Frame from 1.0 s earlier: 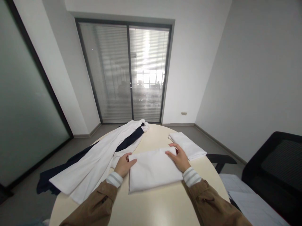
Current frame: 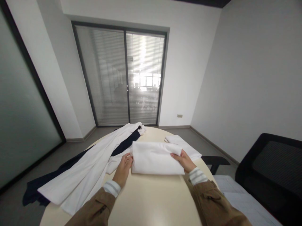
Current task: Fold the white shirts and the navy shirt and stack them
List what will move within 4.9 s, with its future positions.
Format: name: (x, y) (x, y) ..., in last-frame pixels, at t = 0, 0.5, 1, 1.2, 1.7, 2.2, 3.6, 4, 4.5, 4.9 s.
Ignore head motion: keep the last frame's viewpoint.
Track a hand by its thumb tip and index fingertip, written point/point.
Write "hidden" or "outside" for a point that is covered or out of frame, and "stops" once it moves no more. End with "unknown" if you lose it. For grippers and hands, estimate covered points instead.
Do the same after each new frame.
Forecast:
folded white shirt: (157, 158) (179, 137) (183, 144) stops
white long-sleeved shirt: (86, 168) (86, 168) (86, 168) (86, 168) (86, 168) (87, 168) (146, 175) (144, 182) (141, 181) (135, 178)
left hand: (132, 158)/(131, 154) (135, 166)/(134, 159) (136, 167)/(135, 160) (136, 168)/(135, 160) (135, 167)/(135, 159) (106, 154)/(105, 151) (140, 165)/(140, 171) (141, 162)/(135, 150) (130, 154)/(137, 154) (124, 151)/(133, 150)
right hand: (171, 153)/(169, 147) (188, 142)/(192, 138) (192, 147)/(208, 146) (190, 141)/(197, 136) (173, 147)/(176, 140) (163, 154)/(161, 151) (156, 155)/(155, 149) (145, 175)/(135, 165) (153, 155)/(157, 146) (148, 164)/(144, 154)

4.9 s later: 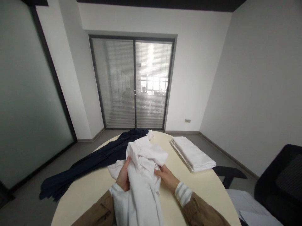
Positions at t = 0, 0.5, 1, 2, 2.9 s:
white long-sleeved shirt: (142, 183) (149, 181) (147, 186) (155, 185) (140, 176)
left hand: (131, 155)/(140, 155) (128, 159)/(127, 152) (131, 159)/(137, 153) (160, 190)/(155, 168) (132, 156)/(130, 158)
right hand: (154, 170)/(150, 159) (172, 153)/(173, 149) (155, 169)/(159, 151) (161, 151)/(161, 150) (164, 160)/(163, 151)

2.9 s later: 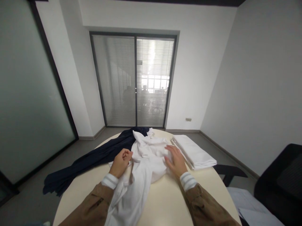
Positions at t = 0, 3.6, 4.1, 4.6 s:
white long-sleeved shirt: (142, 173) (155, 181) (152, 182) (148, 176)
right hand: (165, 158)/(164, 149) (186, 161)/(185, 156) (194, 177)/(191, 171) (175, 170)/(182, 174)

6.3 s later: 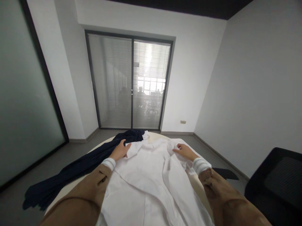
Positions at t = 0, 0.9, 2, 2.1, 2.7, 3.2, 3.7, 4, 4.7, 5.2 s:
white long-sleeved shirt: (147, 180) (148, 170) (146, 172) (146, 172) (147, 178) (148, 181) stops
right hand: (174, 149)/(176, 150) (169, 144)/(170, 142) (169, 145)/(174, 137) (173, 146)/(176, 139) (181, 144)/(184, 140) (181, 148)/(181, 150) (171, 171)/(167, 155) (172, 164)/(168, 163) (166, 173)/(167, 162) (164, 168)/(165, 157)

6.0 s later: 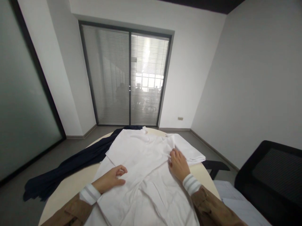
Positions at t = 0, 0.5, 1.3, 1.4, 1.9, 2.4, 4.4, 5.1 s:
white long-sleeved shirt: (143, 172) (144, 172) (143, 174) (143, 174) (143, 174) (143, 173) (141, 162) (143, 167)
left hand: (127, 182)/(125, 174) (123, 166)/(123, 165) (123, 196)/(119, 196) (127, 189)/(121, 195) (128, 191)/(135, 174) (122, 176)/(125, 165) (121, 133)/(121, 129) (140, 170)/(144, 160)
right hand: (172, 162)/(171, 155) (179, 158)/(175, 157) (174, 164)/(174, 168) (173, 165)/(173, 167) (169, 166)/(166, 161) (167, 164)/(165, 154) (162, 132)/(160, 131) (168, 137)/(169, 138)

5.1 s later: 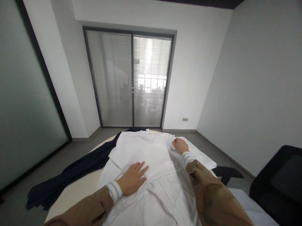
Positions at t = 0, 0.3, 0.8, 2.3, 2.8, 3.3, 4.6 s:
white long-sleeved shirt: (147, 174) (147, 175) (147, 178) (146, 181) stops
left hand: (145, 179)/(148, 168) (144, 179)/(147, 169) (120, 220)/(130, 194) (113, 163)/(111, 165) unknown
right hand: (174, 141)/(174, 143) (177, 140)/(177, 136) (155, 183)/(151, 179) (183, 181)/(181, 162) (187, 179)/(180, 165) (192, 194)/(186, 178) (189, 172)/(184, 168)

